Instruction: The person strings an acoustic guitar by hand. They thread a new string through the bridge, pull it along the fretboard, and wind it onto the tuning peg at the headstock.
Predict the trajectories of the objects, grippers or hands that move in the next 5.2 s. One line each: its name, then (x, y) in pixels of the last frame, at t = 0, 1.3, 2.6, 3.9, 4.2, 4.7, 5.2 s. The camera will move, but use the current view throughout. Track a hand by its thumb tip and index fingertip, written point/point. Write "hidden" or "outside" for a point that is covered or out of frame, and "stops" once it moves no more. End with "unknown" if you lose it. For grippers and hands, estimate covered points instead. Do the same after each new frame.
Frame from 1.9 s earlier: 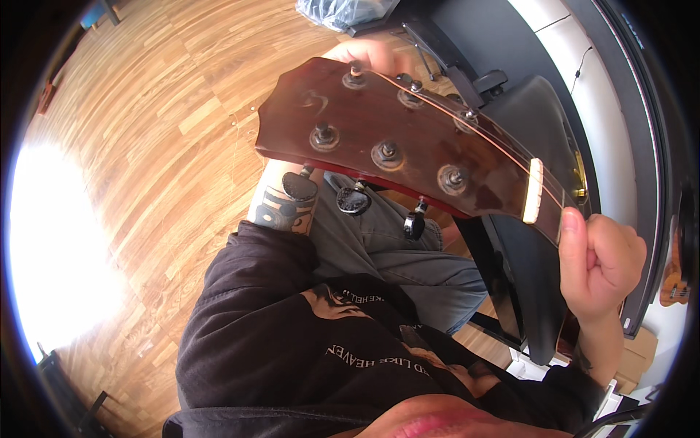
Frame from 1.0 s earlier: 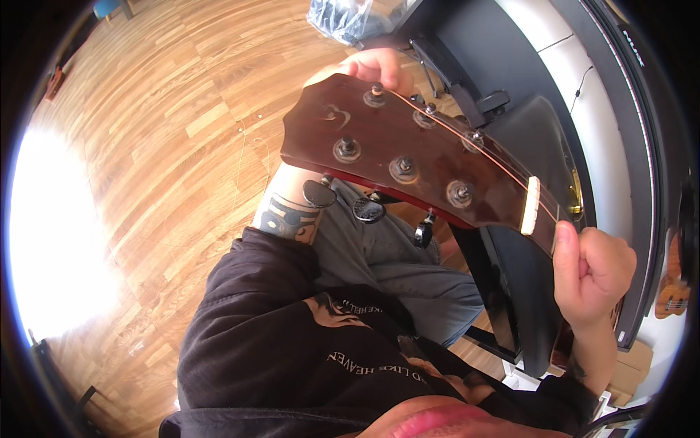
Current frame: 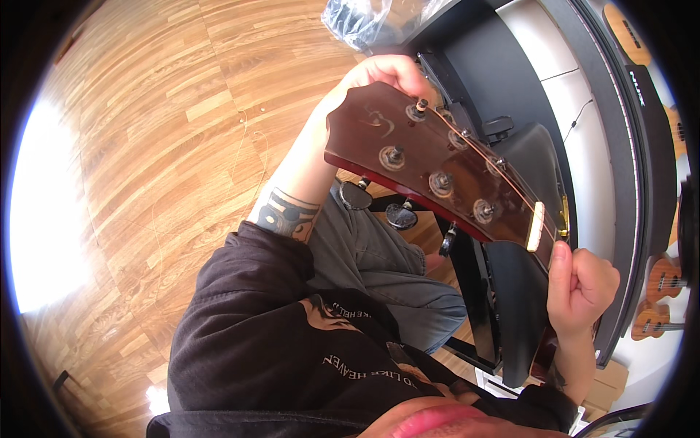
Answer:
acoustic guitar: (454, 175) (449, 172) (459, 179) (454, 177) (467, 181) (451, 174) (448, 174)
bronze guitar string: (498, 169) (493, 167) (498, 180) (492, 175) (510, 185) (497, 170) (496, 172)
left hand: (394, 96)/(407, 95) (357, 91)/(395, 89) (381, 95)/(384, 95) (386, 87)/(405, 113) (392, 93)/(401, 98) (389, 80)/(399, 89) (382, 94)/(406, 98)
right hand: (558, 241)/(571, 285) (555, 239)/(569, 285) (560, 246)/(569, 277) (573, 261)/(585, 253) (532, 302)/(562, 217) (513, 262)/(529, 202) (520, 258)/(546, 223)

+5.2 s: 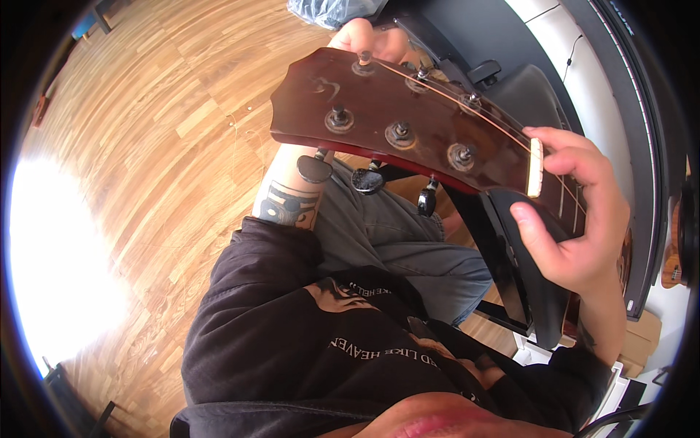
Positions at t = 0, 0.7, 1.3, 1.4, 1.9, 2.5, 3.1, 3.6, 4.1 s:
left hand: (334, 61)/(364, 59) (335, 58)/(350, 59) (323, 74)/(356, 63) (320, 77)/(348, 62) (316, 67)/(337, 56) (324, 64)/(345, 65) (308, 55)/(332, 61) (303, 51)/(321, 61) (308, 76)/(362, 56)
right hand: (529, 208)/(549, 163) (533, 200)/(560, 176) (534, 202)/(563, 176) (534, 203)/(562, 176) (540, 201)/(550, 154) (534, 200)/(557, 168) (534, 205)/(564, 186) (536, 203)/(564, 183) (542, 202)/(568, 191)

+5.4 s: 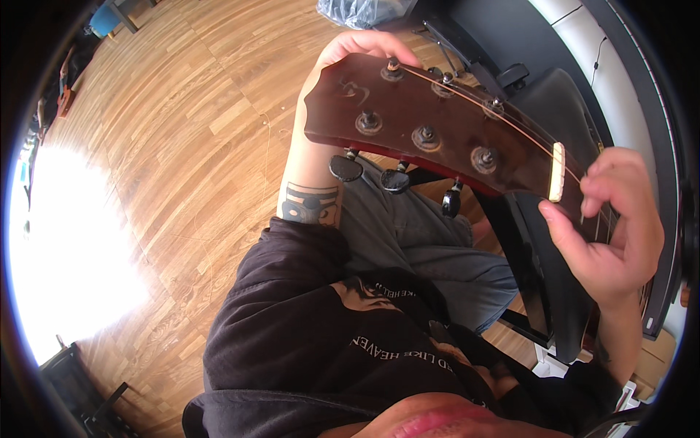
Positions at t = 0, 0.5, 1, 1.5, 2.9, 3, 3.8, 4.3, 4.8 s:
left hand: (330, 49)/(398, 64) (362, 57)/(391, 61) (349, 57)/(394, 62) (360, 54)/(395, 62) (359, 71)/(377, 60) (360, 71)/(374, 60) (363, 64)/(392, 70) (353, 38)/(381, 71) (360, 53)/(393, 52)
right hand: (566, 214)/(585, 184) (560, 203)/(586, 174) (563, 216)/(582, 188) (559, 208)/(581, 186) (553, 206)/(582, 182) (553, 207)/(582, 184) (557, 209)/(587, 194) stops

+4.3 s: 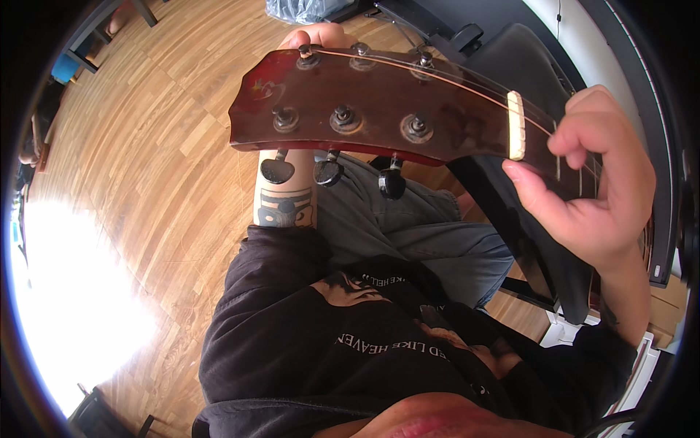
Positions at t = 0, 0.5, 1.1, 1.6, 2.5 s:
left hand: (277, 36)/(313, 61) (281, 51)/(317, 40) (286, 55)/(319, 53) (279, 46)/(315, 45) (281, 63)/(303, 49)
right hand: (530, 166)/(559, 143) (532, 165)/(564, 143) (530, 157)/(560, 138) (534, 159)/(556, 130) (530, 157)/(544, 118)

